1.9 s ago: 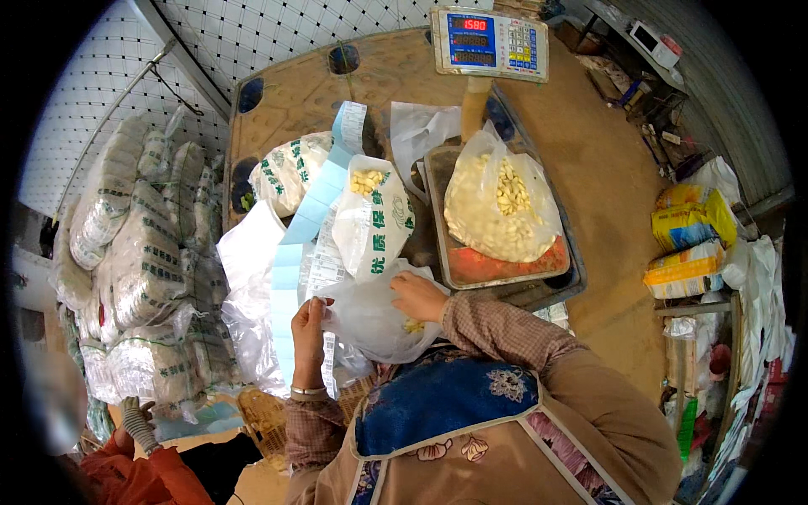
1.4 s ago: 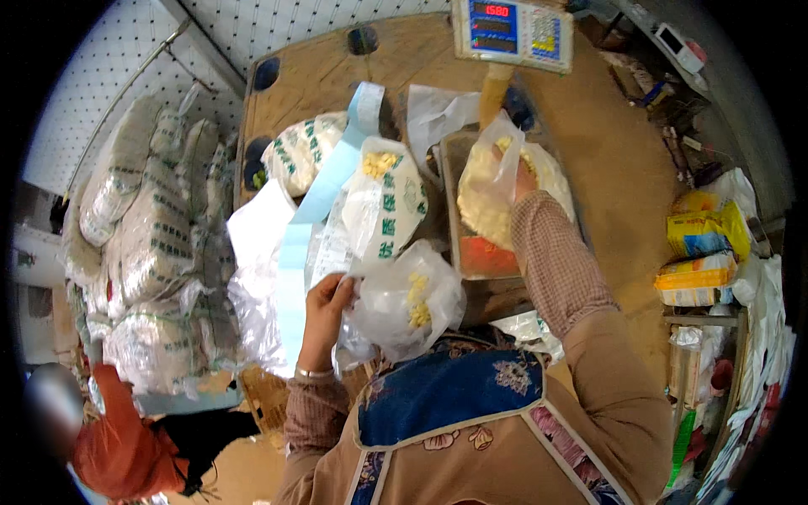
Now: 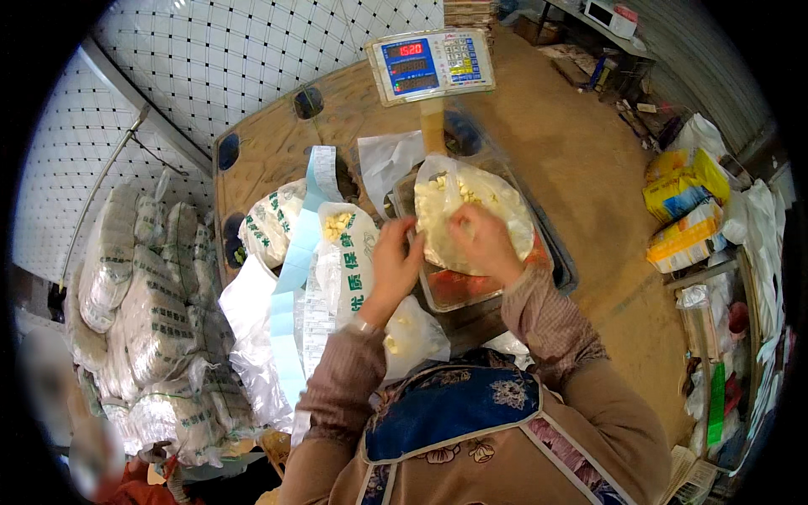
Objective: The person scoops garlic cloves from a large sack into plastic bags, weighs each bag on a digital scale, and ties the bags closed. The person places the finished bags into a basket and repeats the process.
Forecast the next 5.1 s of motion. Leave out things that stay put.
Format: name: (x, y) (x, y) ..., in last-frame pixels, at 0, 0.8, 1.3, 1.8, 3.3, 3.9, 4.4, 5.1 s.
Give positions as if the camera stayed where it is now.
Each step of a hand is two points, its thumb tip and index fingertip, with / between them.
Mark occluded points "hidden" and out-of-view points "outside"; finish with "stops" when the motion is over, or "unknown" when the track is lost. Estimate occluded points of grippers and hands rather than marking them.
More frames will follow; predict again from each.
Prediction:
clear bag full of garlic cloves: (470, 215) (509, 214) (509, 233) (504, 237) (509, 231) (512, 231) (475, 243) (473, 277)
white label sticker: hidden hidden hidden (429, 352) (429, 352) (429, 352) (429, 352) (401, 445)
left hand: (426, 240)/(415, 222) (460, 198)/(436, 155) (483, 192)/(490, 207) (481, 205)/(484, 193) (465, 208)/(468, 214) (478, 216)/(479, 214) (496, 298)/(490, 290) (542, 338)/(539, 332)
right hand: (450, 227)/(457, 226) (566, 164)/(564, 156) (494, 204)/(490, 193) (475, 191)/(465, 200) (486, 212)/(485, 211) (462, 194)/(463, 208) (478, 187)/(478, 181) (432, 407)/(416, 408)

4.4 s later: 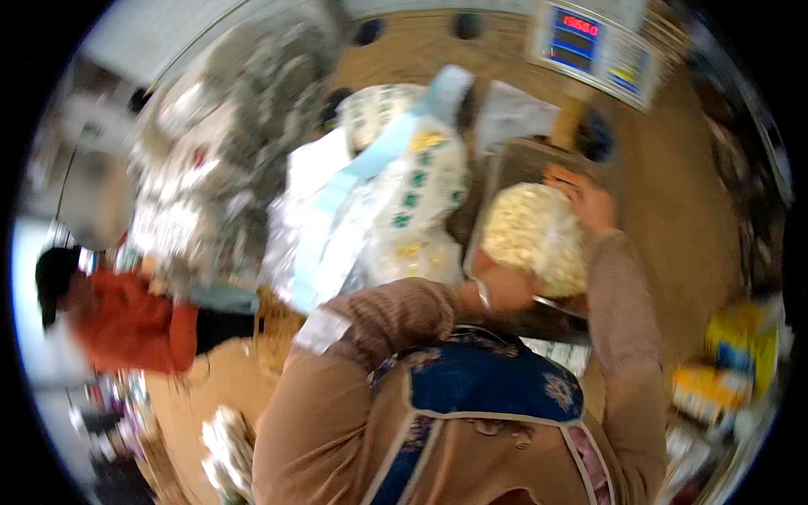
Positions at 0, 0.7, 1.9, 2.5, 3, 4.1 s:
clear bag full of garlic cloves: (535, 236) (503, 264) (503, 264) (503, 264) (503, 264) (547, 234)
white label sticker: (322, 331) (379, 340) (369, 346) (369, 348) (372, 339) (518, 215)
left hand: (524, 300)/(526, 289) (540, 365)/(541, 358) (557, 364)/(558, 357) (556, 365)/(557, 358) (554, 366)/(555, 359) (507, 192)/(511, 176)
right hand: (575, 190)/(578, 185) (390, 355)/(373, 346) (373, 363)/(372, 357) (380, 371)/(378, 351) (378, 345)/(374, 335) (529, 276)/(529, 271)

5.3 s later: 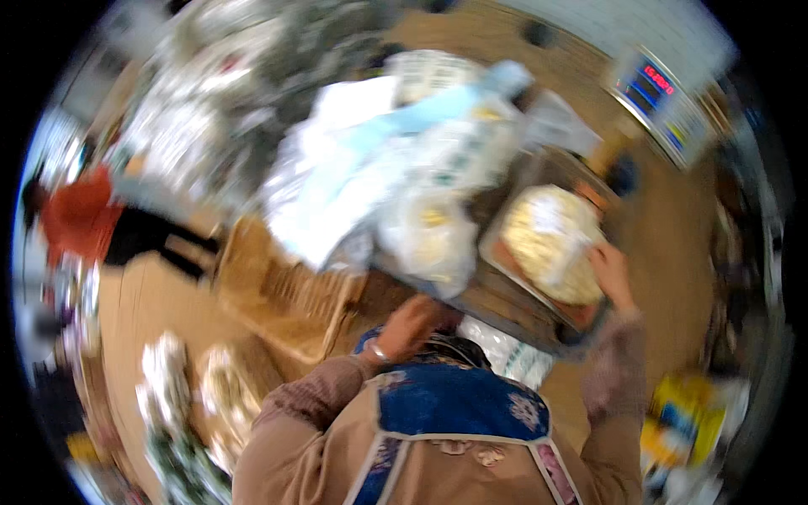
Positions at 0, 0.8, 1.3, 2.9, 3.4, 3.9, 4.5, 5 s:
clear bag full of garlic cloves: (553, 242) (278, 312) (243, 412) hidden hidden hidden hidden hidden
blue-backed label strips: (372, 164) (372, 164) (372, 164) (372, 164) (383, 175) (402, 173) (364, 165) (348, 184)
left hand: (430, 331)/(439, 309) (296, 396)/(295, 390) (280, 442)/(279, 438) unknown
right hand: (591, 250)/(592, 249) (286, 292)/(297, 281) (225, 411)/(230, 411) (429, 412)/(432, 411) (426, 321)/(432, 315) (390, 208)/(410, 208) (379, 143)/(367, 135) (327, 192)/(327, 193)

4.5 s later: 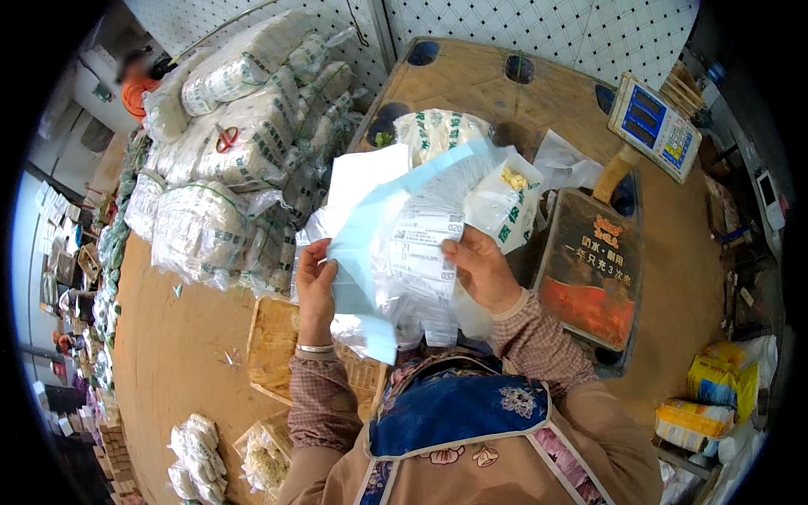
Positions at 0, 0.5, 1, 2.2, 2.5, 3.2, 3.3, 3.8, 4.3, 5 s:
blue-backed label strips: (398, 246) (393, 265) (435, 269) (447, 268) (479, 250) (352, 373) (346, 389) (312, 461) outside outside
left hand: (335, 260)/(328, 239) (344, 290)/(349, 276) (378, 307)/(378, 286) (390, 317)/(389, 296) (378, 350)/(378, 321) (299, 442)/(301, 433) (307, 456)/(305, 450) outside outside outside
right hand: (444, 243)/(427, 234) (382, 288)/(378, 287) (386, 270)/(390, 252) (406, 270)/(406, 244) (458, 162)/(445, 164) (314, 436)/(300, 446) (318, 451)/(305, 461) (291, 470)/(285, 466) (277, 468)/(274, 461) (286, 464)/(285, 453)

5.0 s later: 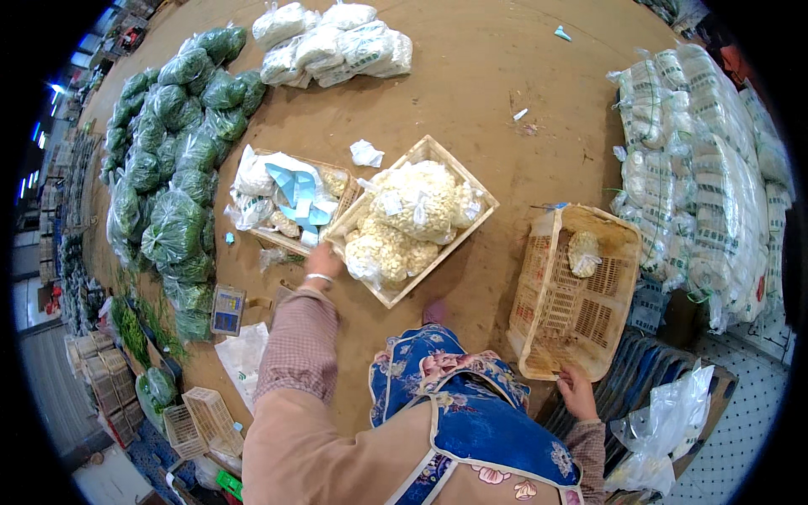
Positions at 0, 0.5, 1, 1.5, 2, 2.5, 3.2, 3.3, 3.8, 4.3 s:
empty translucent plastic bag: hidden hidden hidden (343, 207) (307, 189) (296, 202) (302, 246) (299, 243) (302, 243) (299, 249)
crumpled white plastic bag: (366, 154) (366, 154) (366, 154) (366, 154) (366, 154) (366, 154) (381, 150) (379, 144) (309, 227) (297, 249)
left hand: (339, 256)/(332, 247) (362, 403)/(355, 394) (332, 348)/(324, 334) (284, 314)/(282, 305) (290, 304)/(290, 299) (287, 225)/(296, 223) (294, 254)/(295, 246) (297, 248)/(297, 233) (305, 239)/(305, 232) (300, 241)/(302, 236)
right hand: (561, 382)/(565, 368) (505, 342)/(504, 331) (329, 239)/(330, 234) (342, 200)/(347, 203) (325, 187)/(327, 183) (289, 228)/(288, 221) (379, 161)/(385, 160) (382, 148)/(386, 147) (286, 207)/(286, 206) (245, 217)/(248, 217)

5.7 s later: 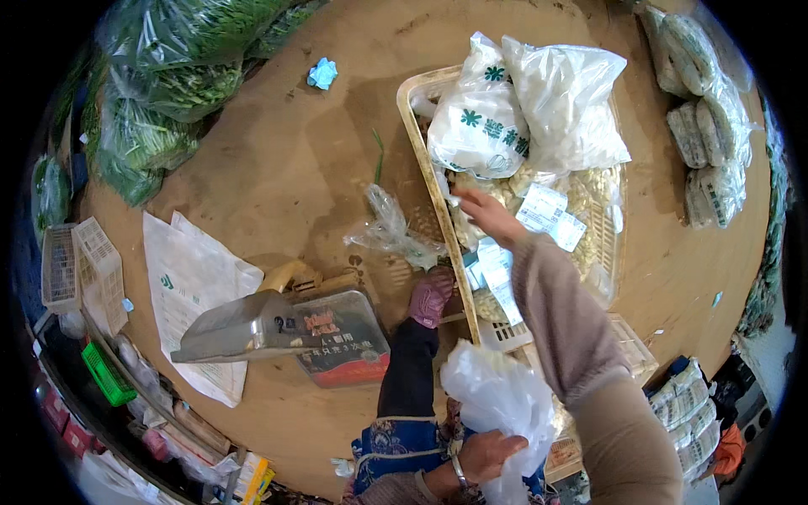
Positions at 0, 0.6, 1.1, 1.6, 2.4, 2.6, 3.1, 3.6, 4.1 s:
empty translucent plastic bag: (511, 473) (500, 439) (491, 429) (466, 435) (496, 504) outside outside outside outside
translucent plastic bag with a few cloves: (495, 389) (488, 355) (498, 359) (503, 391) (511, 449) (558, 481) outside outside outside
large white bag of garlic: (568, 104) (568, 104) (564, 108) (486, 128) (523, 108) (523, 108) (523, 108) hidden hidden
left hand: (507, 456)/(525, 442) (516, 430)/(511, 422) (509, 431)/(504, 418) (482, 427)/(477, 417) (499, 491)/(511, 471) outside outside outside outside
right hand: (460, 205)/(457, 194) (552, 127)/(588, 98) (561, 111)/(570, 112) (423, 178)/(421, 171) (533, 418)/(536, 393) (585, 443)/(587, 435) outside outside outside

